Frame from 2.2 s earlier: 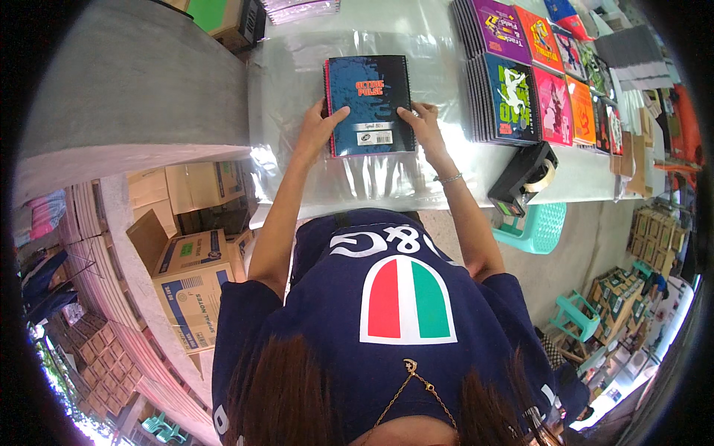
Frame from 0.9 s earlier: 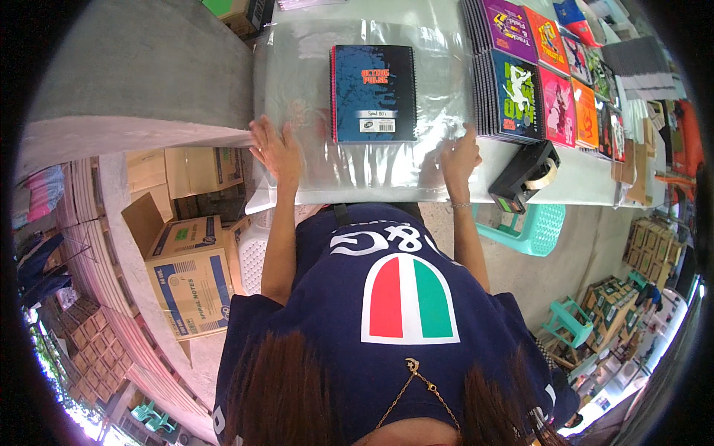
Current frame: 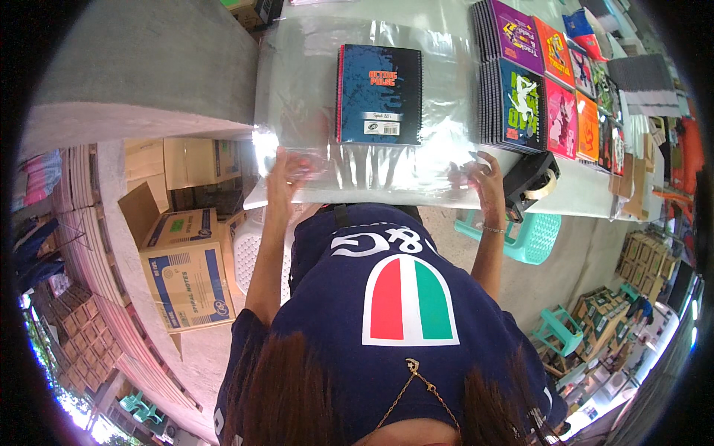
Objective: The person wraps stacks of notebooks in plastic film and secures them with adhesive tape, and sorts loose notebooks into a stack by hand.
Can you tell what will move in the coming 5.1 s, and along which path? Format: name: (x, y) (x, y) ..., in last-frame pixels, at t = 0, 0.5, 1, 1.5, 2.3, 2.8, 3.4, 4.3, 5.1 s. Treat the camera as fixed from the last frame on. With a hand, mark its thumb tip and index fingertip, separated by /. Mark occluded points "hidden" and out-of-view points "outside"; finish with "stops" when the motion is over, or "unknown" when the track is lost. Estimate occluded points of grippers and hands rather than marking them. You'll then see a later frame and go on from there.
clear plastic film sheet: (374, 109) (375, 108) (375, 109) (375, 109) (376, 101) (379, 94) (380, 95) stops
left hand: (286, 153)/(299, 155) (270, 148)/(281, 141) (290, 150)/(258, 121) (283, 142)/(277, 128) (323, 68)/(327, 50) (339, 62)/(335, 70) (379, 80)/(373, 85) (385, 84)/(376, 88) (366, 119)/(375, 71)
right hand: (470, 165)/(476, 154) (478, 157)/(473, 148) (463, 160)/(476, 142) (458, 143)/(480, 124) (443, 95)/(439, 84) (430, 86)/(431, 92) (401, 90)/(403, 94) (393, 89)/(397, 94) (390, 84)/(390, 91)

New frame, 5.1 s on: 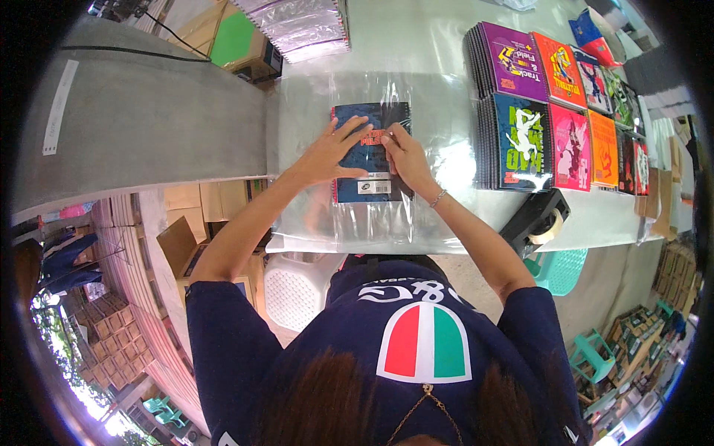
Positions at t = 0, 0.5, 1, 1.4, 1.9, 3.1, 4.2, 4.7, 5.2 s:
stack of spiral notebooks with dark blue cover: (373, 153) (376, 155) (373, 159) (375, 152) (378, 151) (378, 147) (377, 151) (382, 145) (383, 164)
piece of clear tape: hidden hidden hidden hidden hidden (524, 260) (376, 137) hidden hidden
left hand: (365, 174)/(370, 126) (394, 182)/(390, 121) (393, 189)/(389, 126) (392, 181)/(387, 118) (370, 156)/(370, 131) (368, 152)/(362, 127) (370, 159)/(369, 132) (351, 131)/(335, 119) (354, 179)/(320, 125)
right hand: (385, 138)/(386, 144) (393, 142)/(397, 146) (387, 145)/(389, 140) (400, 156)/(389, 137) (374, 166)/(374, 126) (523, 261)/(519, 257) (368, 144)/(383, 140) (412, 121)/(422, 115) (414, 170)/(435, 122)

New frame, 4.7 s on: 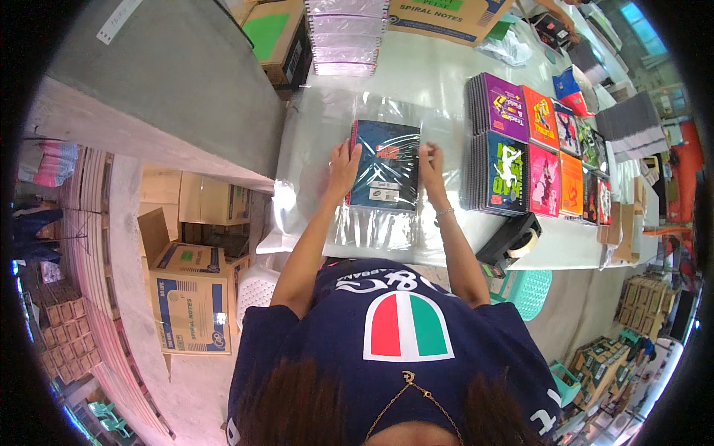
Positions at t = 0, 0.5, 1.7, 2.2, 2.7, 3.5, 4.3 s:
stack of spiral notebooks with dark blue cover: (385, 165) (399, 173) (390, 169) stops
clear plastic film sheet: (385, 167) (400, 162) (390, 167) stops
left hand: (361, 148)/(344, 136) (377, 180)/(351, 132) (394, 193)/(346, 156) (394, 192)/(363, 158) (373, 186)/(346, 145) (379, 204)/(368, 160) (375, 186)/(379, 172)
right hand: (415, 147)/(422, 144) (424, 182)/(441, 147) (406, 200)/(431, 162) (416, 192)/(438, 162) (422, 194)/(460, 162) (409, 198)/(434, 167) (415, 186)/(415, 175)

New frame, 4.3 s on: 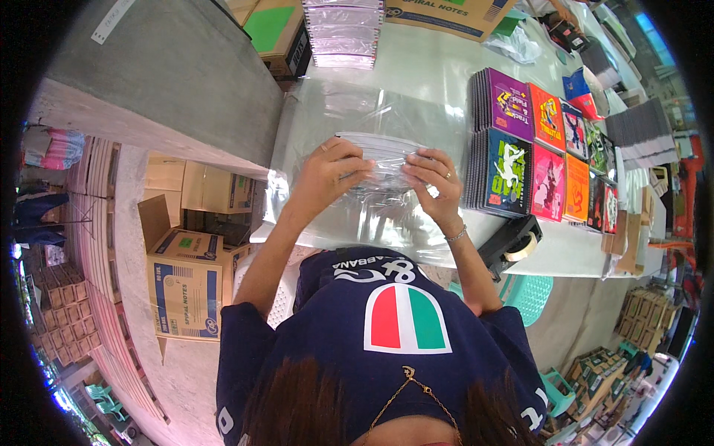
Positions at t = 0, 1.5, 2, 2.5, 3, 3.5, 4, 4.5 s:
piece of clear tape: hidden hidden hidden hidden hidden (485, 278) (412, 226) (381, 184)
left hand: (365, 178)/(369, 164) (369, 148)/(379, 135) (370, 151)/(390, 139) (375, 167)/(396, 147) (372, 166)/(396, 150) (367, 164)/(395, 158) (366, 164)/(398, 162) (370, 165)/(402, 163)
right hand: (408, 180)/(408, 169) (411, 152)/(400, 141) (403, 172)/(398, 142) (406, 179)/(399, 158) (507, 266)/(501, 266) (484, 284)/(477, 284) (418, 220)/(414, 221) (384, 180)/(383, 191)

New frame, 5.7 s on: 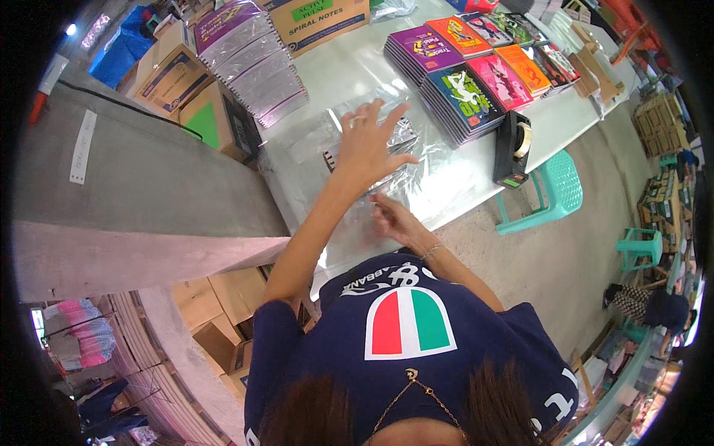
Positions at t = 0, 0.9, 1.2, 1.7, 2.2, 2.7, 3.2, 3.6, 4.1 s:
stack of spiral notebooks with dark blue cover: (374, 147) (365, 158) (366, 160) (370, 154) stops
left hand: (407, 153)/(403, 103) (362, 185)/(342, 172) (364, 186)/(322, 157) (346, 164)/(331, 150) (348, 179)/(334, 164) (351, 167)/(332, 155) (357, 193)/(311, 182) (362, 182)/(330, 165) (361, 179)/(357, 170)
right hand: (378, 195)/(368, 202) (397, 175)/(392, 142) (403, 169)/(394, 127) (406, 89)/(403, 73) (395, 124)/(385, 112) (414, 120)/(412, 111) (421, 167)/(420, 122) (405, 169)/(410, 127) (393, 164)/(386, 154)

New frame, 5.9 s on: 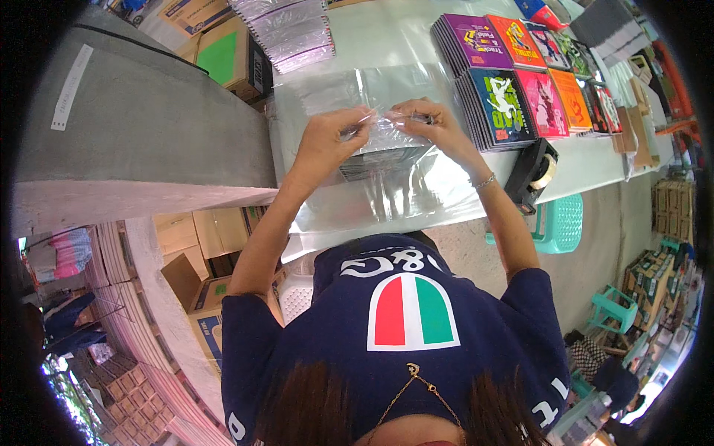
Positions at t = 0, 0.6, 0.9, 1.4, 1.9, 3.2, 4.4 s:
stack of spiral notebooks with dark blue cover: (382, 142) (382, 153) (388, 157) (393, 145) (395, 141) (391, 138) (392, 180)
clear plastic film sheet: (382, 134) (383, 149) (388, 151) (392, 139) (394, 137) (393, 136) (393, 180)
piece of clear tape: hidden hidden hidden hidden (515, 216) (385, 165) hidden
left hand: (366, 130)/(370, 117) (379, 164)/(387, 126) (374, 157)/(391, 133) (371, 151)/(390, 133) (372, 152)/(389, 133) (369, 157)/(397, 138) (321, 169)/(349, 166)
right hand: (401, 128)/(390, 118) (405, 151)/(393, 126) (414, 159)/(411, 138) (534, 192)/(528, 197) (519, 217)/(512, 218) (386, 160)/(391, 169) (450, 144)/(423, 155)

